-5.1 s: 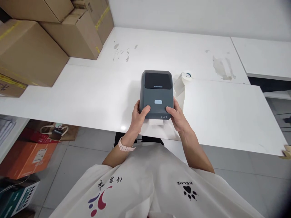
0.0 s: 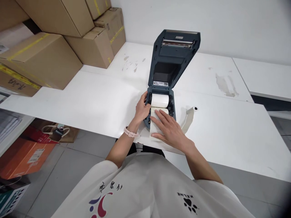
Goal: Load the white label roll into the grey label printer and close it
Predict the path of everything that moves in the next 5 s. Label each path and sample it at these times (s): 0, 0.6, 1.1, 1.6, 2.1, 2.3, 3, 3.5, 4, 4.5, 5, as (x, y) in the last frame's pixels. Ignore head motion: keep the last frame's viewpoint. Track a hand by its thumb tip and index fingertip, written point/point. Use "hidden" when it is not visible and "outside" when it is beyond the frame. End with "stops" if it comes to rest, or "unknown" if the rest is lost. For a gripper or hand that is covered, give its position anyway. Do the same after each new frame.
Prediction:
grey label printer: (161, 90) (161, 90) (161, 90) (162, 91) (162, 105) (162, 106) (162, 106) (162, 105) (162, 106) (162, 90) (161, 90)
left hand: (149, 105)/(148, 91) (150, 104)/(149, 91) (155, 118)/(146, 107) (150, 117)/(144, 107) unknown
right hand: (151, 133)/(150, 117) (150, 134)/(149, 117) (173, 108)/(168, 99) (214, 56)/(190, 49) (172, 116)/(182, 99) (169, 117)/(176, 103) (169, 117)/(174, 104) (163, 111)/(178, 93) (185, 115)/(179, 103) (191, 52)/(204, 31) (161, 88)/(160, 77)

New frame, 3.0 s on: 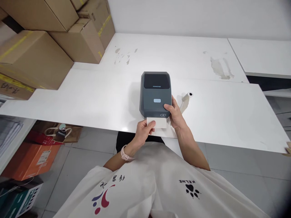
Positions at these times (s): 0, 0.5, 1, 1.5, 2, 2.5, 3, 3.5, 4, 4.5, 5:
grey label printer: (156, 94) (155, 93) (156, 94) (154, 78) (154, 79) (153, 73) (155, 81) (155, 81) (154, 75) (154, 80) (154, 80)
large white label roll: (154, 90) (154, 90) (154, 90) (154, 90) (154, 90) (161, 81) (185, 72) (180, 75) stops
small narrow white label roll: (189, 96) (189, 96) (189, 96) (189, 96) (189, 96) (189, 96) (189, 96) (189, 96) (151, 84) (151, 92) (152, 92)
left hand: (155, 121)/(152, 129) (137, 111)/(137, 107) (138, 107)/(138, 97) (142, 94)/(140, 83) (143, 95)/(142, 87) (142, 96)/(142, 88) (142, 96)/(142, 88) (142, 96)/(142, 88) (143, 96)/(142, 87) (144, 95)/(142, 87) (148, 94)/(146, 85)
right hand: (163, 103)/(168, 91) (157, 98)/(171, 79) (178, 100)/(172, 90) (177, 32)/(190, 8) (152, 75)/(150, 64) (162, 93)/(153, 73) (178, 75)/(183, 64) (190, 98)/(190, 87) (151, 88)/(147, 83) (156, 106)/(152, 100) (150, 120)/(150, 104)

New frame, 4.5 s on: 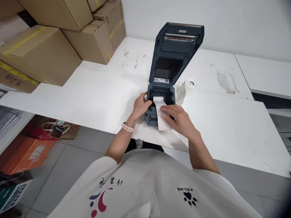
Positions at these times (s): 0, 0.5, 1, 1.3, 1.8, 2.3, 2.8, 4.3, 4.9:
grey label printer: (161, 88) (161, 88) (161, 88) (162, 88) (161, 89) (164, 100) (163, 102) (163, 88) (162, 87)
left hand: (149, 102)/(148, 93) (154, 101)/(152, 91) (155, 100)/(151, 90) (157, 105)/(151, 94) (157, 116)/(147, 100) (145, 109)/(142, 101) (156, 111)/(147, 100) (154, 103)/(150, 94) (151, 101)/(150, 93)
right hand: (161, 114)/(158, 108) (154, 128)/(156, 112) (154, 128)/(154, 114) (155, 129)/(154, 115) (222, 32)/(214, 21) (178, 102)/(170, 99) (171, 113)/(162, 105) (229, 11)/(190, 17) (178, 59)/(171, 64)

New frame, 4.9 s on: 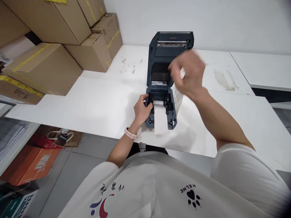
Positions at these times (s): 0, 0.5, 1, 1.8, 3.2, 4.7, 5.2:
large white label roll: (186, 88) (186, 88) (186, 88) hidden (159, 100) stops
small narrow white label roll: (158, 103) (160, 104) (192, 108) stops
left hand: (150, 104)/(149, 97) (149, 103)/(144, 91) (149, 102)/(145, 92) (149, 102)/(145, 92) (149, 101)/(146, 96) (149, 101)/(148, 97) (148, 105)/(147, 100)
right hand: (172, 64)/(166, 68) (164, 109)/(156, 106) (191, 111)/(189, 107) unknown

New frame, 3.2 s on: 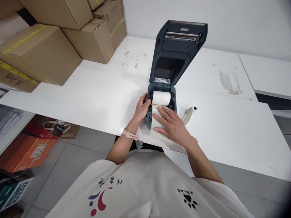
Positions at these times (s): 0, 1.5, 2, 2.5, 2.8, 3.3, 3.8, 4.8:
grey label printer: (162, 87) (163, 87) (162, 88) (163, 89) (165, 103) (163, 103) stops
left hand: (150, 98)/(148, 92) (151, 99)/(150, 94) (150, 102)/(149, 97) (141, 107)/(145, 103) (136, 103)/(139, 100) (154, 111)/(144, 100) (156, 131)/(151, 139) (147, 117)/(144, 105)
right hand: (154, 128)/(152, 114) (148, 131)/(151, 112) (152, 133)/(152, 112) (230, 25)/(191, 28) (180, 102)/(171, 93) (168, 112)/(171, 101) (168, 112)/(170, 102) (170, 108)/(177, 96)

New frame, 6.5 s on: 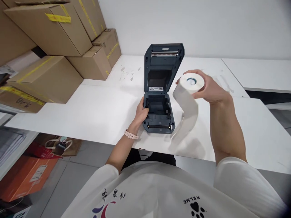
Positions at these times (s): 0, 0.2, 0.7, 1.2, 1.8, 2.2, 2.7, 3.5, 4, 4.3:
grey label printer: (158, 97) (157, 97) (158, 97) (157, 95) (157, 97) (157, 97) (157, 97) (157, 97) (158, 100) (160, 107)
large white label roll: (190, 85) (189, 87) (183, 94) (183, 94) (183, 94) (183, 94) (183, 94) (183, 94) (183, 94) hidden
small narrow white label roll: (189, 113) (189, 113) (189, 113) (160, 102) (157, 108) (155, 108) (156, 109) (157, 110) (157, 113) (157, 113)
left hand: (150, 109)/(148, 95) (149, 110)/(147, 95) (149, 110)/(145, 96) (150, 110)/(148, 95) (150, 110)/(144, 96) (152, 110)/(144, 96) (153, 108)/(144, 95) (155, 113)/(145, 101) (158, 130)/(143, 111) unknown
right hand: (184, 98)/(181, 77) (184, 92)/(188, 79) (193, 112)/(191, 101) (162, 106)/(156, 100) (154, 140)/(151, 123) (158, 132)/(150, 126) (157, 135)/(150, 127) (157, 143)/(152, 128) (198, 42)/(174, 46) (193, 89)/(168, 88)

